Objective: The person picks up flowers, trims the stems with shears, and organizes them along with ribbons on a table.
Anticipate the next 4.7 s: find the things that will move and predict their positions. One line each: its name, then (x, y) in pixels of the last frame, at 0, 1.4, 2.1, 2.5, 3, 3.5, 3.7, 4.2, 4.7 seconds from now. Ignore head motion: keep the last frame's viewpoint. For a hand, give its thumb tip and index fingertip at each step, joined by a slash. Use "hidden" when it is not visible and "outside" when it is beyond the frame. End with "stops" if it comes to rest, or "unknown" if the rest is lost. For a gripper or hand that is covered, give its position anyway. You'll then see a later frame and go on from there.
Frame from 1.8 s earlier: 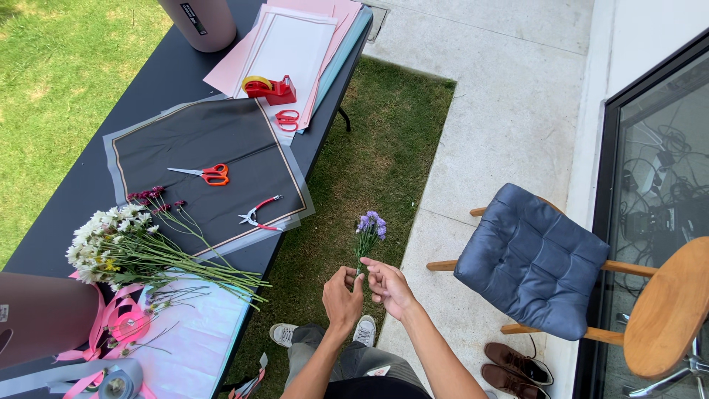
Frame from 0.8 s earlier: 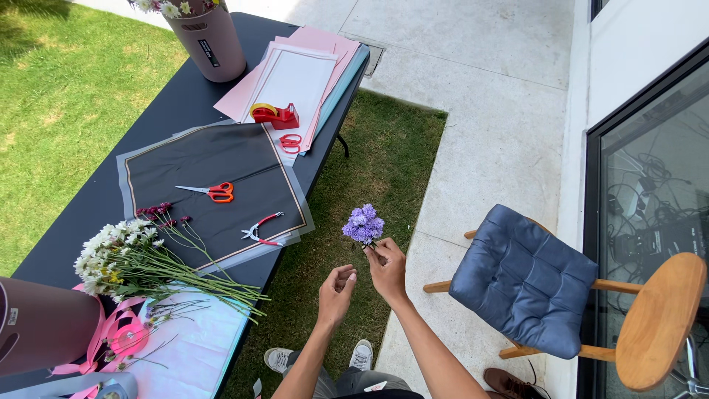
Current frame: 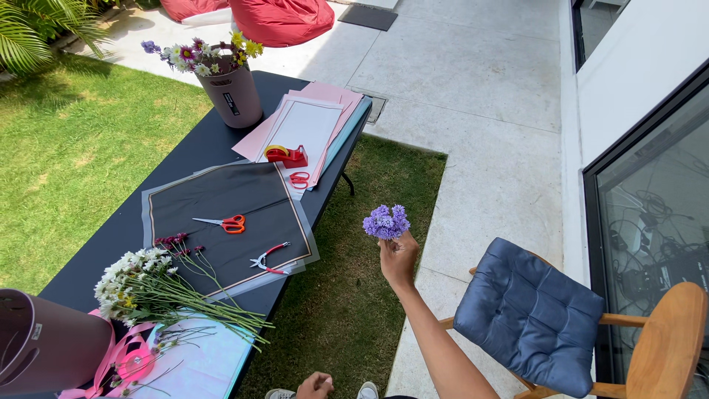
small bunch of purple flowers: (387, 229) (374, 284) (371, 293) (370, 290) (367, 291) (371, 288) stops
left hand: (332, 366)/(334, 368) (369, 321)/(374, 321) (369, 327)/(376, 326) (368, 326)/(374, 324) (366, 325)/(373, 323) (370, 323)/(375, 321) (373, 323)/(376, 321) stops
right hand: (380, 237)/(387, 250) (372, 310)/(376, 315) (375, 312)/(382, 315) (375, 318)/(375, 315) (380, 306)/(390, 314) (384, 302)/(393, 308) (378, 307)/(380, 303) (371, 307)/(378, 305) (376, 304)/(382, 297)

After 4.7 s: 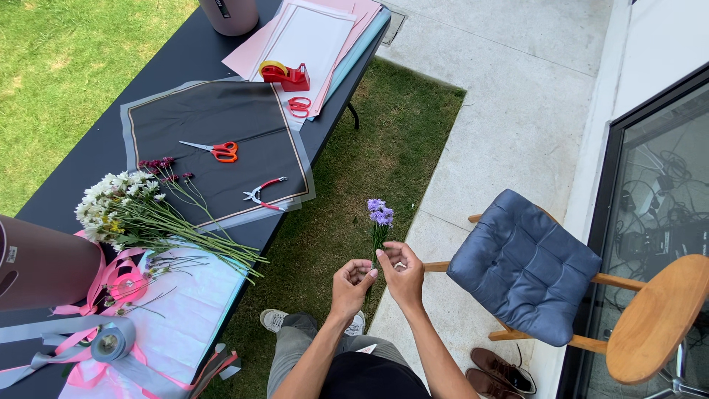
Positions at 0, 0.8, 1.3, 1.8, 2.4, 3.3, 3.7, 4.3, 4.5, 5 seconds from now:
small bunch of purple flowers: (379, 231) (373, 231) (374, 231) (370, 235) (370, 201) (357, 173) (331, 137) (330, 99) (330, 93) (332, 80)
left hand: (378, 270)/(372, 263) (377, 269)/(371, 264) (376, 270)/(371, 264) (370, 270)/(366, 265) (324, 265)/(328, 266) (309, 272)/(311, 273) (317, 199)/(323, 198) (340, 109)/(330, 112) (341, 99)/(322, 105) (344, 101)/(328, 98)
right hand: (378, 252)/(385, 244) (380, 255)/(385, 250) (382, 256)/(379, 255) (388, 249)/(390, 245) (355, 220)/(357, 223) (351, 192)/(350, 198) (338, 164)/(332, 168) (351, 116)/(346, 125) (345, 88)/(346, 87) (336, 84)/(335, 83)

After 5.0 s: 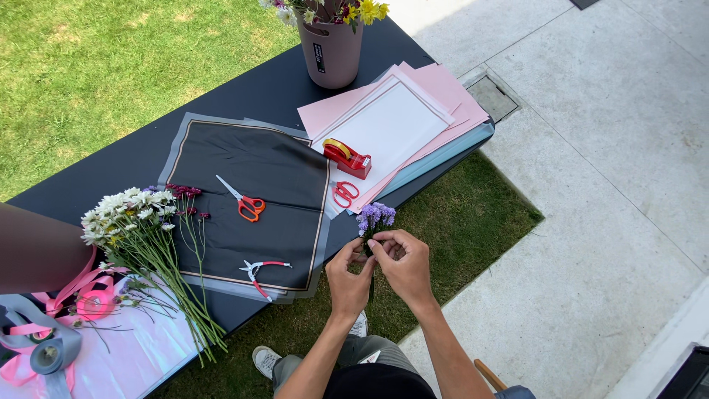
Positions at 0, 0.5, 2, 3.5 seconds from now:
small bunch of purple flowers: (373, 228) (374, 232) (378, 237) (326, 249)
left hand: (375, 253)/(363, 238) (381, 257)/(362, 241) (389, 262)/(373, 248) (333, 261)/(331, 254)
right hand: (372, 242)/(373, 238) (375, 239)/(377, 240) (381, 253)/(381, 252) (344, 283)/(345, 273)

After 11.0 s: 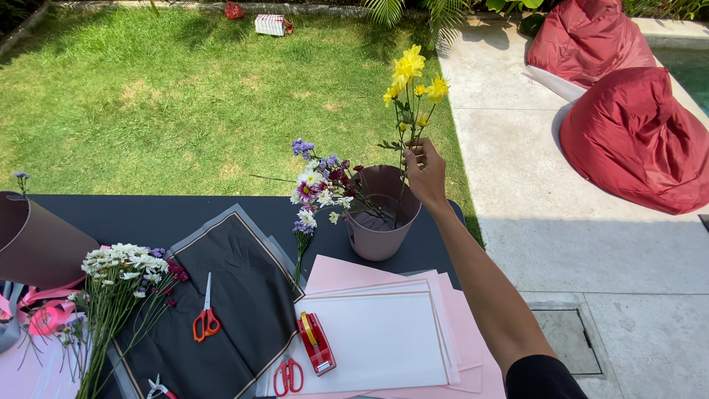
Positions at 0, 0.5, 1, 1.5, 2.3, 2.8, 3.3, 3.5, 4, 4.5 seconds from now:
yellow chrysanthemum stem: (412, 116) (591, 123) outside outside outside outside outside outside outside outside
right hand: (408, 152)/(406, 147) (534, 157)/(536, 152) outside outside outside outside outside outside outside outside

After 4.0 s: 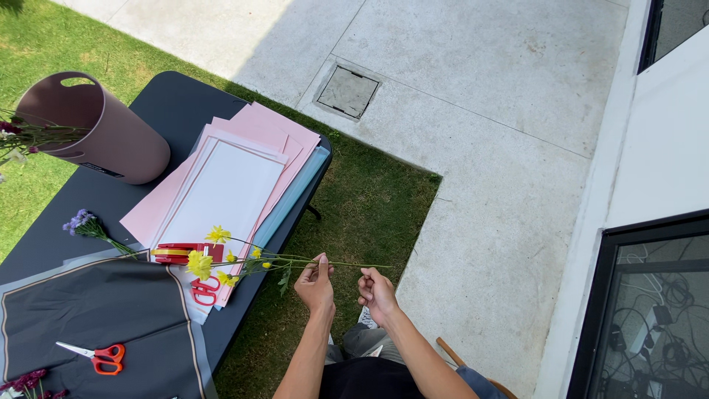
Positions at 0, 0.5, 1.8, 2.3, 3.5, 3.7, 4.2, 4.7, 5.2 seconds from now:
yellow chrysanthemum stem: (269, 260) (300, 200) (267, 207) (231, 234) outside outside outside outside outside
left hand: (325, 257)/(323, 254) (344, 243)/(338, 235) (314, 252)/(314, 249) (273, 281)/(276, 283) outside outside outside outside outside
right hand: (360, 269)/(361, 274) (363, 263)/(361, 261) (339, 272)/(334, 268) (272, 275)/(270, 273) outside outside outside outside outside

